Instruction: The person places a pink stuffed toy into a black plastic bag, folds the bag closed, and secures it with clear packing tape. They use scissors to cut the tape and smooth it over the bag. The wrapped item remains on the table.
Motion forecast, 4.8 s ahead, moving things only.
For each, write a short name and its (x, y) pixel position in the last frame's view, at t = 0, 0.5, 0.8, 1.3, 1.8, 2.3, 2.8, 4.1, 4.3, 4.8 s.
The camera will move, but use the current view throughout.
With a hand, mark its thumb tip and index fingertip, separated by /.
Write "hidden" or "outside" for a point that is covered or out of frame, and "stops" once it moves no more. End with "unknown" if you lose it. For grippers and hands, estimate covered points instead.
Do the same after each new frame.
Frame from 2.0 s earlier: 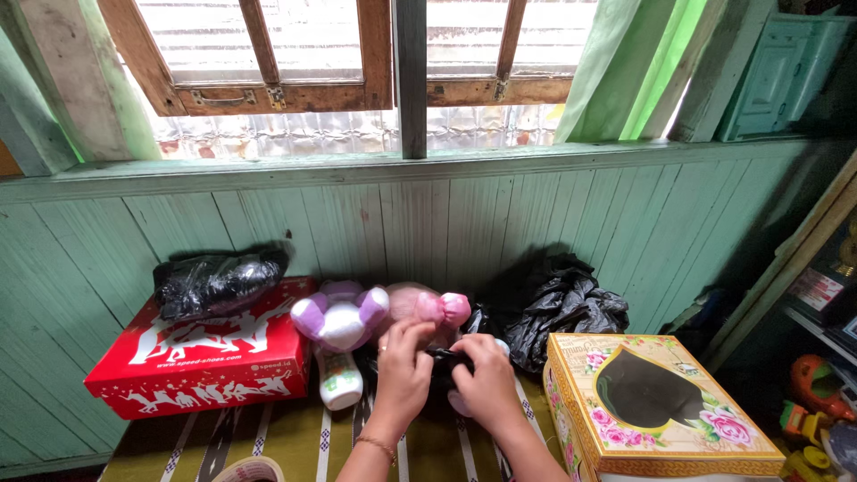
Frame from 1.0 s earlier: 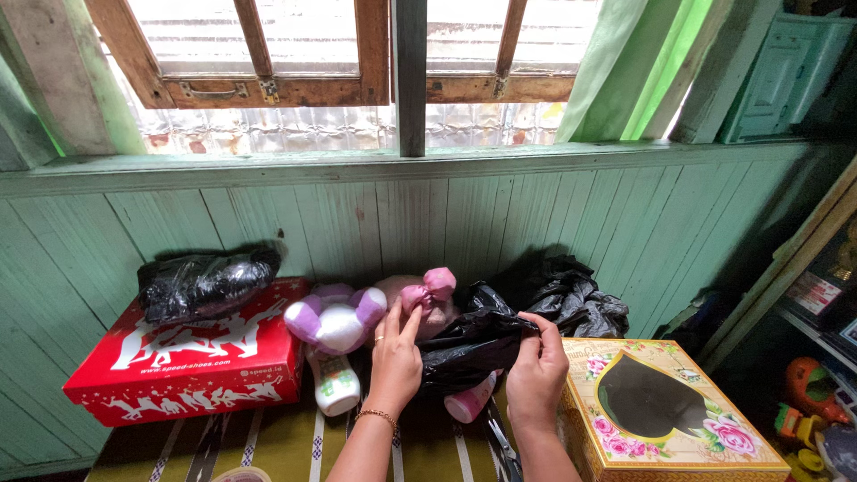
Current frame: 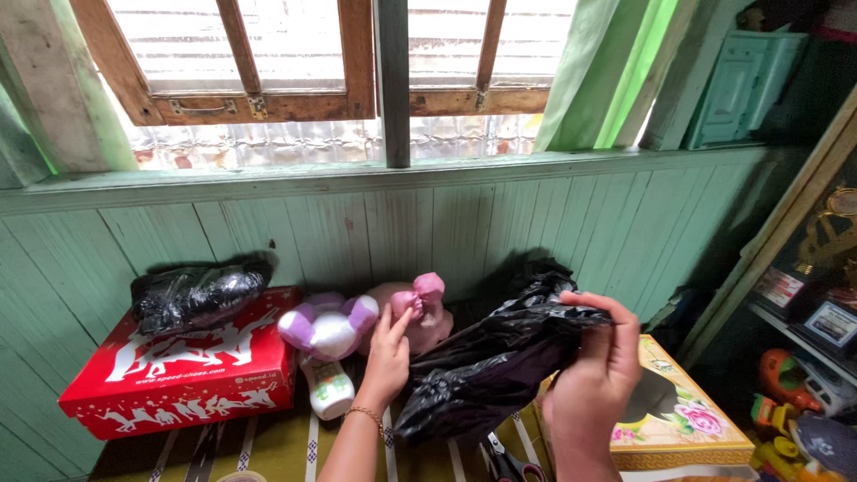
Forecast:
black plastic bag: (485, 370) (454, 397) (383, 362) (380, 375) (383, 404) (411, 423) (415, 424) (404, 459) (406, 462) outside
crumpled wad of clear tape: hidden hidden (487, 386) (483, 348) (542, 306) (502, 302) (484, 301) (471, 334) stops
left hand: (404, 337)/(411, 309) (442, 433)/(417, 359) (354, 386)/(366, 372) (344, 402)/(357, 391) (330, 425)/(342, 415) (359, 461)/(332, 454) (369, 475)/(360, 461) outside outside outside/(336, 468)
right hand: (599, 315)/(588, 299) (516, 317)/(500, 301) (486, 341)/(489, 314) (486, 350)/(489, 333) (534, 300)/(545, 294) (495, 302)/(510, 296) (483, 313)/(485, 292) (472, 454)/(477, 406) (461, 449)/(455, 416) (465, 480)/(469, 475)

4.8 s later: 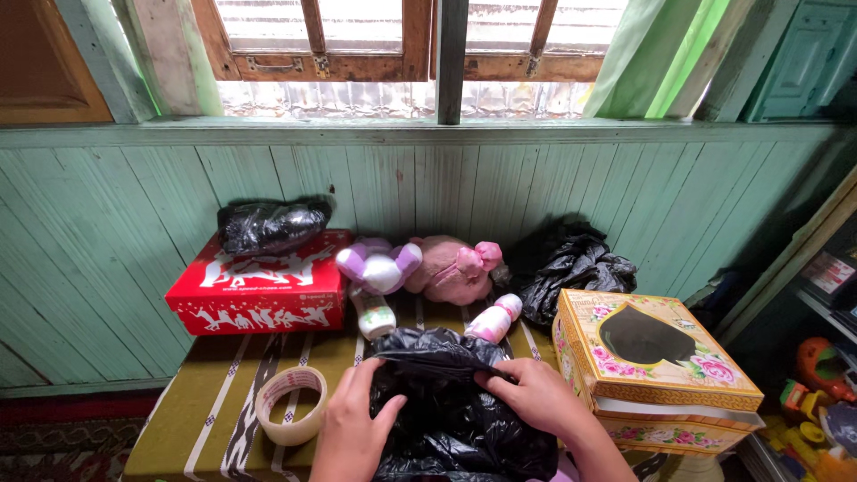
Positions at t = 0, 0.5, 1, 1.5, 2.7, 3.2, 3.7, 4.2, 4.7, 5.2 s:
black plastic bag: (453, 406) (448, 397) (453, 389) (452, 380) (419, 317) stops
pink stuffed toy: (451, 270) (451, 270) (451, 270) (451, 270) (451, 270) (438, 245) (439, 245) (447, 231) (430, 224) (403, 221)
pink and white bottle: (493, 320) (497, 314) (511, 305) (487, 325) (504, 331) stops
crumpled wad of clear tape: (501, 276) (501, 276) (501, 276) (501, 276) hidden hidden hidden hidden hidden (449, 239)
left hand: (396, 401)/(378, 358) (405, 417)/(403, 369) (415, 405)/(427, 379) (427, 387)/(422, 369) (433, 321)/(429, 296) (424, 276)/(422, 247) (423, 277)/(416, 249) (423, 281)/(412, 250) (441, 261)/(412, 228) (411, 243)/(398, 236)
right hand: (485, 384)/(488, 384) (472, 336)/(473, 321) (493, 339)/(497, 329) (487, 320)/(494, 305) (463, 284)/(481, 251) (444, 276)/(456, 234) (438, 276)/(442, 243) (458, 254)/(474, 227) (444, 242)/(463, 216) (470, 236)/(472, 221)

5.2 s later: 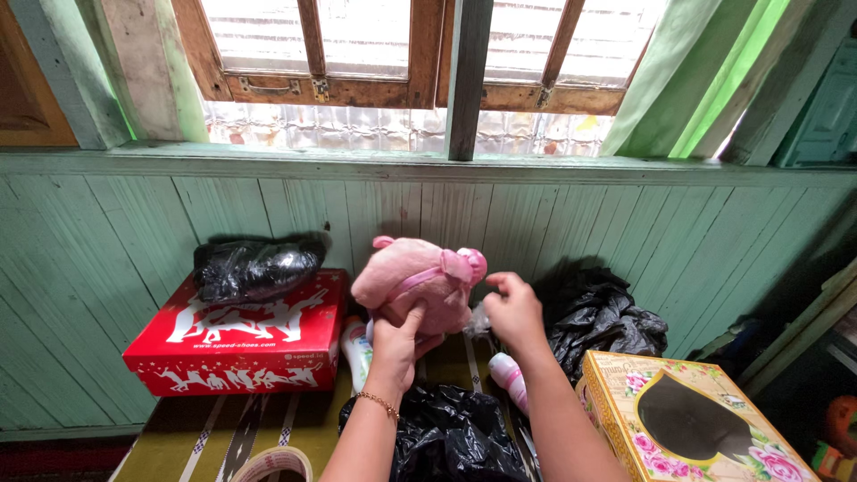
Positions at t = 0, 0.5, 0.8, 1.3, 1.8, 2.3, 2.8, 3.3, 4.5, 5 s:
black plastic bag: (442, 434) (442, 434) (442, 434) (442, 434) (442, 434) (442, 434) (442, 434) outside outside outside
pink stuffed toy: (416, 285) (412, 288) (415, 289) (420, 290) (408, 293) (411, 295) (427, 328) (453, 382) (450, 424) (438, 415)
crumpled wad of clear tape: (478, 320) (499, 299) (509, 294) (468, 364) stops
left hand: (422, 303)/(406, 291) (416, 302)/(401, 287) (420, 305)/(400, 288) (425, 310)/(404, 292) (416, 316)/(397, 304) (417, 320)/(402, 304) (431, 382)/(392, 324) outside (375, 400)/(376, 364) outside
right hand: (490, 293)/(491, 275) (492, 312)/(507, 282) (511, 287)/(521, 272) (508, 281)/(516, 272) (496, 326)/(495, 323) (487, 313)/(481, 304) (462, 383)/(487, 291) (520, 438)/(527, 374) (492, 462)/(495, 392) (485, 452)/(484, 385)

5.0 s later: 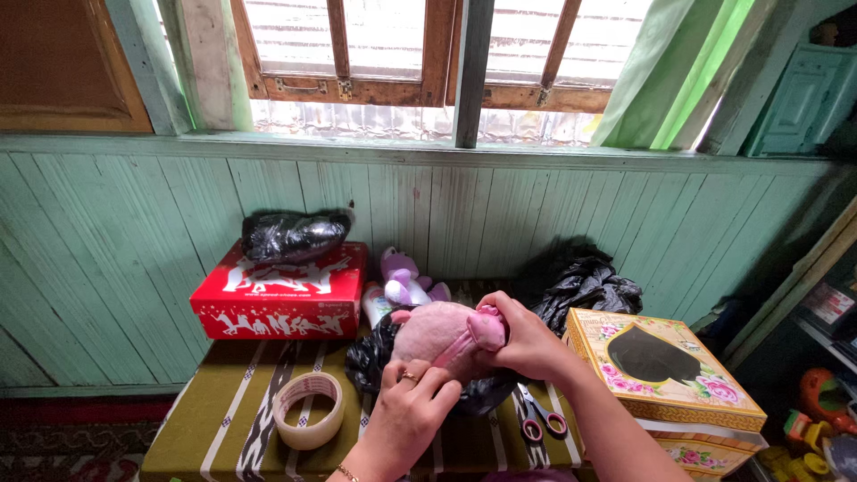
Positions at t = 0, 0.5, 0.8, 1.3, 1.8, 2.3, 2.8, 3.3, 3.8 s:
black plastic bag: (449, 388) (437, 405) (429, 411) (431, 397) (422, 408) (448, 390) (452, 379) (450, 384) (444, 361)
pink stuffed toy: (443, 340) (450, 351) (440, 363) (439, 374) (443, 358) (448, 362) (455, 359) (440, 366) (451, 351)
left hand: (445, 401)/(450, 391) (399, 344)/(390, 322) (393, 329)/(395, 325) (401, 301)/(402, 295) (435, 395)/(439, 334) (430, 387)/(438, 333) (436, 369)/(438, 306) (432, 337)/(446, 298) (483, 435)/(475, 383)
right hand: (478, 358)/(480, 312) (478, 366)/(476, 326) (467, 370)/(467, 334) (469, 384)/(457, 342) (467, 369)/(439, 313) (529, 309)/(514, 291) (525, 311)/(530, 301) (469, 388)/(462, 341) (482, 337)/(478, 299)

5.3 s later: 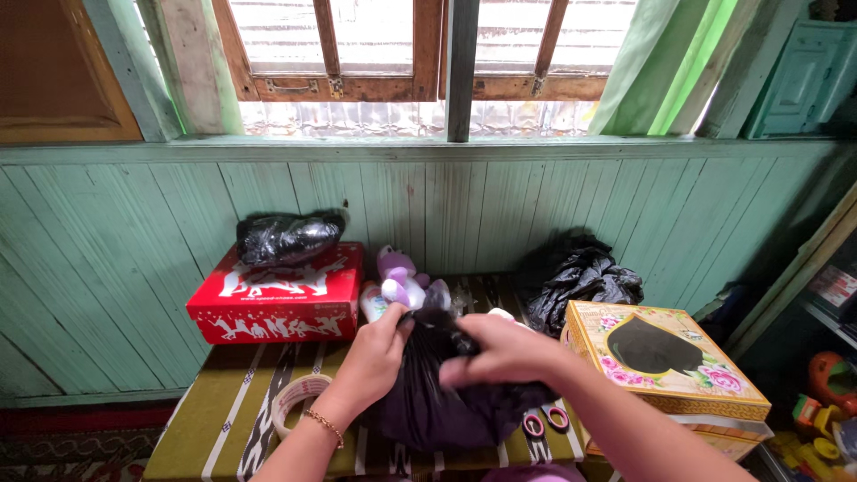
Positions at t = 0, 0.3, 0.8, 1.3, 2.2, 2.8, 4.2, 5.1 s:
black plastic bag: (449, 395) (454, 409) (445, 390) (453, 376) (444, 368) stops
roll of clear packing tape: (304, 407) (304, 407) (304, 407) (304, 407) (321, 392) (291, 397) stops
left hand: (408, 323)/(407, 318) (436, 394)/(421, 336) (408, 390)/(417, 363) (411, 381)/(421, 352) (337, 428)/(343, 368) (343, 423)/(335, 328) (402, 322)/(397, 303) (373, 310)/(381, 313)
right hand: (453, 378)/(461, 349) (459, 419)/(449, 380) (462, 414)/(427, 330) (463, 377)/(447, 341) (482, 371)/(464, 333) (472, 365)/(455, 324) (484, 330)/(486, 314) (550, 312)/(538, 297)

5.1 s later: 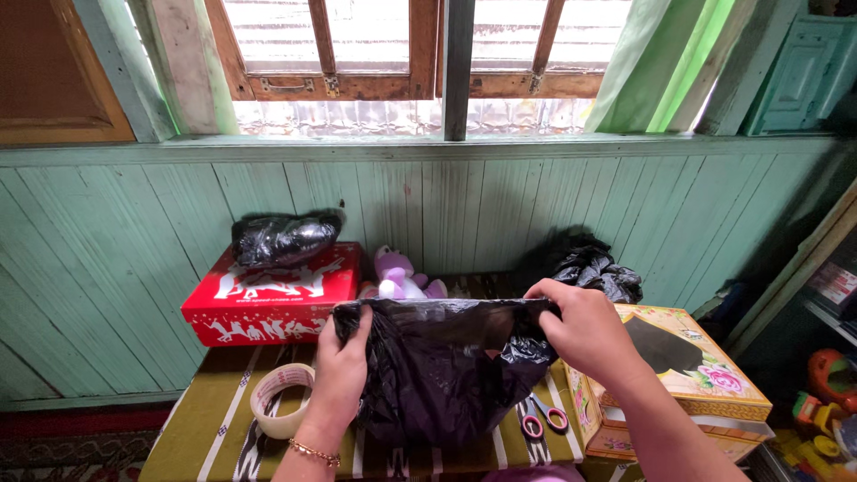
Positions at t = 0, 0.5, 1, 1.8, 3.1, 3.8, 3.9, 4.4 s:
black plastic bag: (442, 368) (446, 360) (430, 364) (435, 386) (455, 379) (471, 379) (464, 380) (464, 381)
left hand: (367, 312)/(375, 314) (362, 309)/(370, 307) (370, 308)/(376, 311) (352, 397)/(352, 388) (407, 369)/(393, 345) (369, 406)/(365, 386) (364, 411)/(361, 383) (365, 399)/(363, 380)
right hand: (546, 313)/(533, 297) (557, 276)/(538, 258) (458, 349)/(482, 254) (463, 345)/(467, 338) (483, 321)/(470, 275) (490, 309)/(476, 313) (487, 308)/(477, 300) (472, 321)/(495, 314)

